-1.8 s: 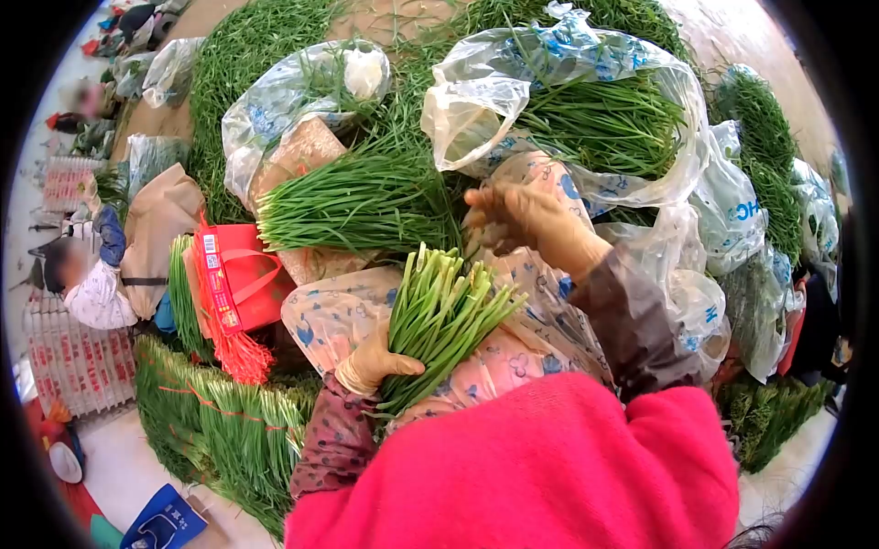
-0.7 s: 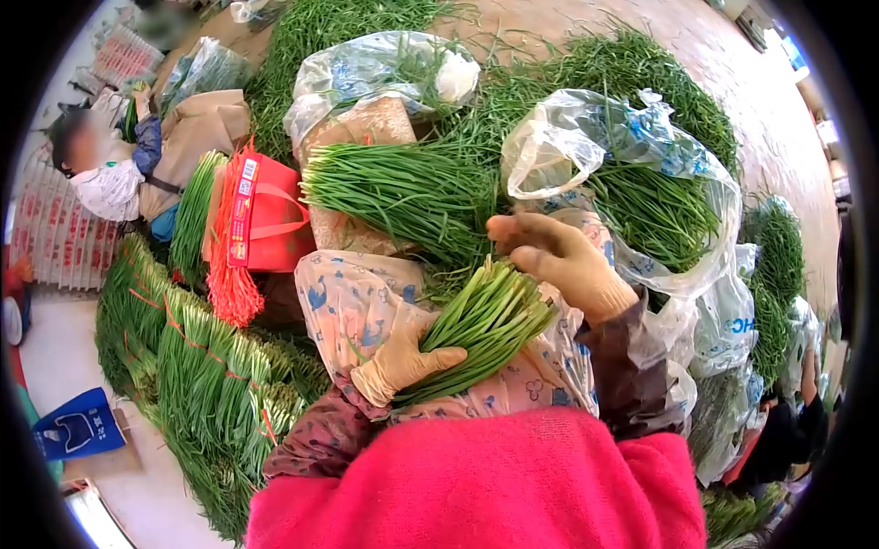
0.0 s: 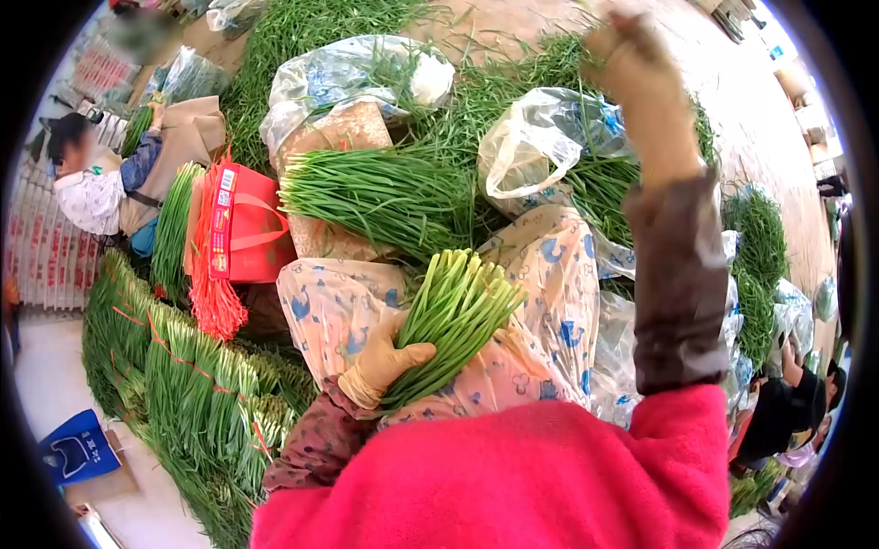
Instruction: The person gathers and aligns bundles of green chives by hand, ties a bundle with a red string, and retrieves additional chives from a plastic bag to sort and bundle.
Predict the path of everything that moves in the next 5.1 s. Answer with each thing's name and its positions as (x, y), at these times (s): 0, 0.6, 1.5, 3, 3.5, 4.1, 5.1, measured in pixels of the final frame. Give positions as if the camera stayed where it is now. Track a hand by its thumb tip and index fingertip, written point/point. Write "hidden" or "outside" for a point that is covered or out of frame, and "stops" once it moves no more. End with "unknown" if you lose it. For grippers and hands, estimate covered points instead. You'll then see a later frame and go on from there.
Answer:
small bunch of green chives: (450, 318) (438, 316) (460, 51) (308, 191) hidden hidden hidden
large bundle of green chives: (378, 196) (378, 196) (378, 196) (376, 192) (358, 189) (376, 203) (387, 211)
left hand: (434, 350)/(441, 318) (410, 345)/(408, 308) (362, 320)/(347, 279) (328, 194)/(336, 181) (337, 204)/(336, 191) (323, 201)/(328, 169) (325, 196)/(328, 163)
right hand: (600, 32)/(597, 9) (523, 299)/(505, 229) outside (369, 251)/(346, 171) (338, 193)/(320, 154) (340, 190)/(345, 169) (333, 145)/(337, 145)

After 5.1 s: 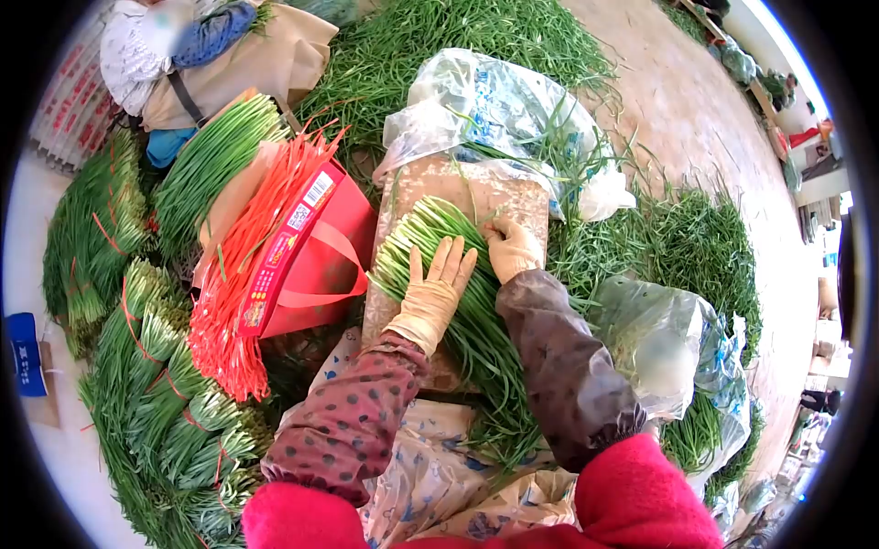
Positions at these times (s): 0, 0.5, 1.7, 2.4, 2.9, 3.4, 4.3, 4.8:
large bundle of green chives: (467, 295) (482, 295) (475, 298) (470, 297) (477, 297) (478, 303) (473, 325) (473, 325)
red tying string: (488, 228) (472, 262) (474, 259) (474, 258) (475, 259) (463, 279) (442, 296) (443, 298)
left hand: (441, 286)/(471, 250) (448, 321)/(477, 251) (413, 333)/(411, 325) (377, 355)/(360, 348) (370, 344)/(361, 338) (434, 334)/(437, 338) (440, 317)/(426, 279) (443, 313)/(436, 286)
right hand: (488, 228)/(488, 225) (477, 265)/(480, 257) (479, 263)/(484, 255) (477, 263)/(483, 258) (478, 264)/(484, 258) (466, 274)/(468, 274) (455, 294)/(459, 272) (459, 300)/(457, 276)

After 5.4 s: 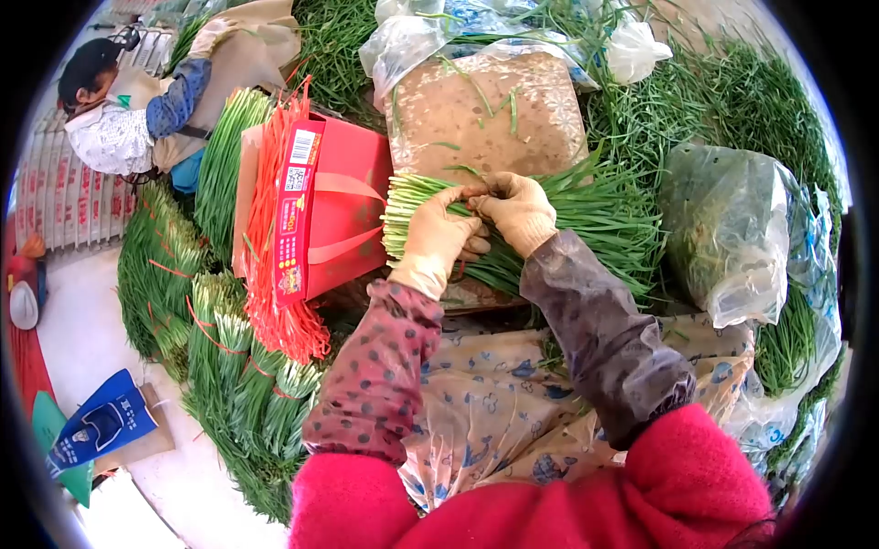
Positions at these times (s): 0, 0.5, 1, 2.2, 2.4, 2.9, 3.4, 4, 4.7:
large bundle of green chives: (519, 226) (535, 221) (554, 233) (484, 248) (469, 279) (497, 281) (524, 230) (524, 183) (540, 198)
red tying string: (471, 206) (457, 211) hidden (441, 277) (405, 315) (429, 311) (463, 305) (485, 220) (457, 231)
left hand: (472, 220)/(464, 190) (462, 234)/(462, 199) (470, 217)/(472, 207) (464, 206)/(471, 195) (441, 195)/(446, 179) (466, 217)/(469, 205) (503, 178)/(501, 169) (512, 199)/(478, 151) (511, 226)/(485, 163)
right hand: (473, 201)/(471, 187) (467, 211)/(461, 210) (476, 285)/(465, 241) (578, 280)/(584, 192) (596, 271)/(597, 203) (511, 159)/(444, 137) (683, 208)/(666, 147) (498, 166)/(499, 161) (502, 221)/(497, 213)

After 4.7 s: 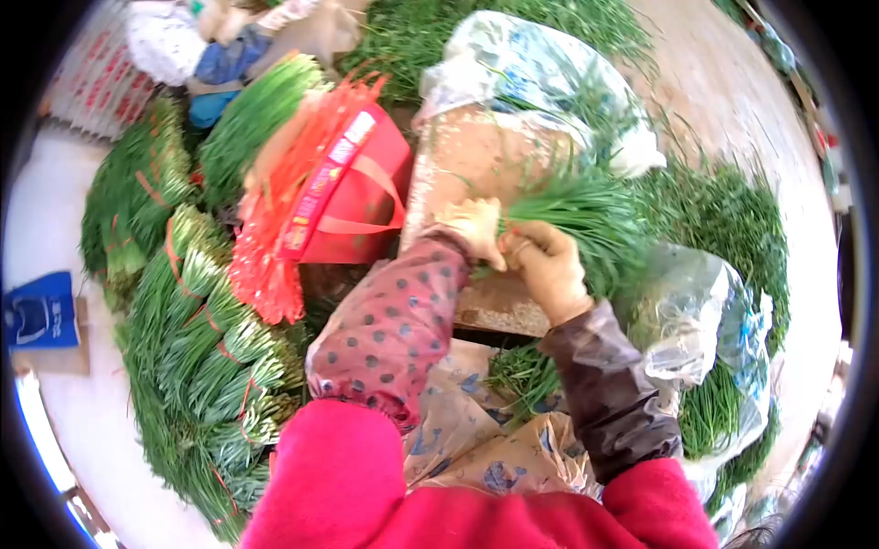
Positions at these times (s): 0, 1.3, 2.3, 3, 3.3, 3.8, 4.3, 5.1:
large bundle of green chives: (556, 226) (475, 425) (113, 496) (153, 351) (148, 379) (144, 401) hidden hidden
red tying string: (504, 226) hidden (87, 475) (129, 347) (123, 365) (118, 379) hidden hidden
red tying string: hidden hidden hidden hidden hidden hidden (171, 235) (454, 207)
left hand: (498, 258)/(493, 202) (511, 309)/(512, 286) (165, 482)/(138, 448) (181, 382)/(169, 376) (191, 406)/(180, 399) (238, 270)/(226, 261) (211, 275)/(208, 266) (483, 193)/(477, 193)
right hand: (509, 243)/(504, 237) (585, 351)/(594, 261) (180, 477)/(148, 431) (414, 410)/(413, 385) (494, 438)/(498, 410) (517, 435)/(517, 415) (526, 417)/(525, 396) (726, 428)/(747, 414)

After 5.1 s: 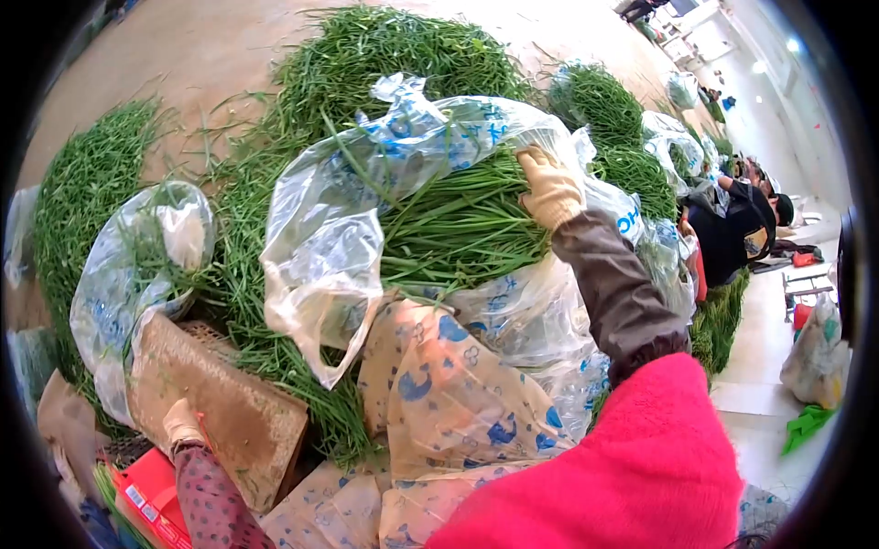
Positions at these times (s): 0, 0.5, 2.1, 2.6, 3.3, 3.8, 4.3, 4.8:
handful of green chives: (474, 199) (475, 192) (475, 187) (494, 196) (414, 171) outside (275, 465) (159, 481)
left hand: (189, 411)/(189, 413) (199, 374)/(189, 365) (439, 171)/(441, 156) (525, 294)/(536, 270) (525, 234)/(509, 192) (602, 314)/(592, 258) (238, 448)/(257, 378) (258, 490)/(193, 468)
right hand: (526, 192)/(522, 151) (537, 191)/(524, 162) (499, 190)/(525, 124) (496, 165)/(499, 152) (483, 96)/(474, 67) outside (387, 474)/(383, 425) (231, 503)/(148, 420)

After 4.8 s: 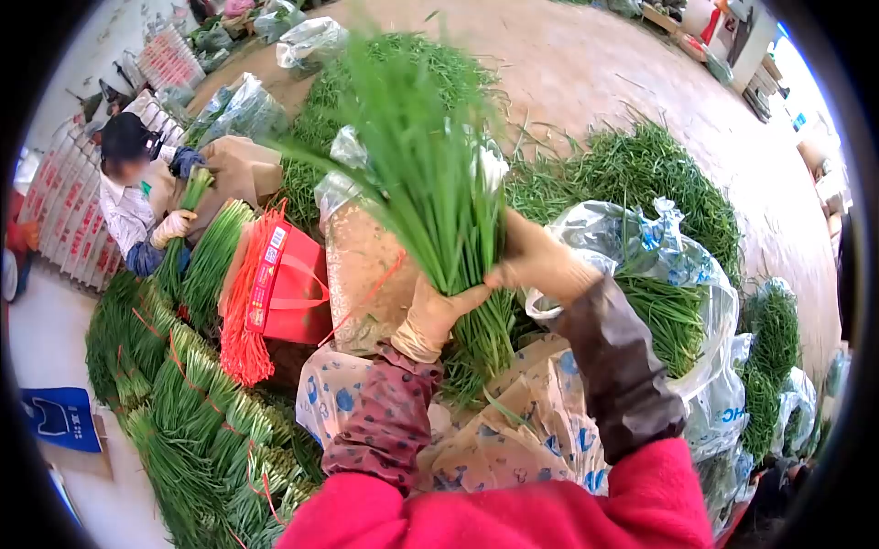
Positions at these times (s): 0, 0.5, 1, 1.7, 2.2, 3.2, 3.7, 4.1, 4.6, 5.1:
handful of green chives: (439, 226) (389, 305) (366, 317) (445, 385) (432, 357) (380, 445) (402, 437) (405, 421) (389, 441) (410, 443)
left hand: (490, 293)/(472, 246) (399, 249)/(397, 244) (406, 339)/(384, 318) (443, 370)/(455, 361) (442, 404)/(447, 379) (381, 493)/(390, 465) (380, 471)/(381, 424) (367, 466)/(378, 412) (380, 498)/(384, 469) (389, 495)/(394, 469)
right hand: (485, 275)/(484, 205) (422, 307)/(403, 253) (388, 312)/(379, 278) (433, 422)/(423, 399) (459, 394)/(421, 356) (493, 308)/(484, 309) (457, 407)/(431, 364) (476, 361)/(471, 353) (516, 259)/(509, 269) (456, 358)/(418, 340)

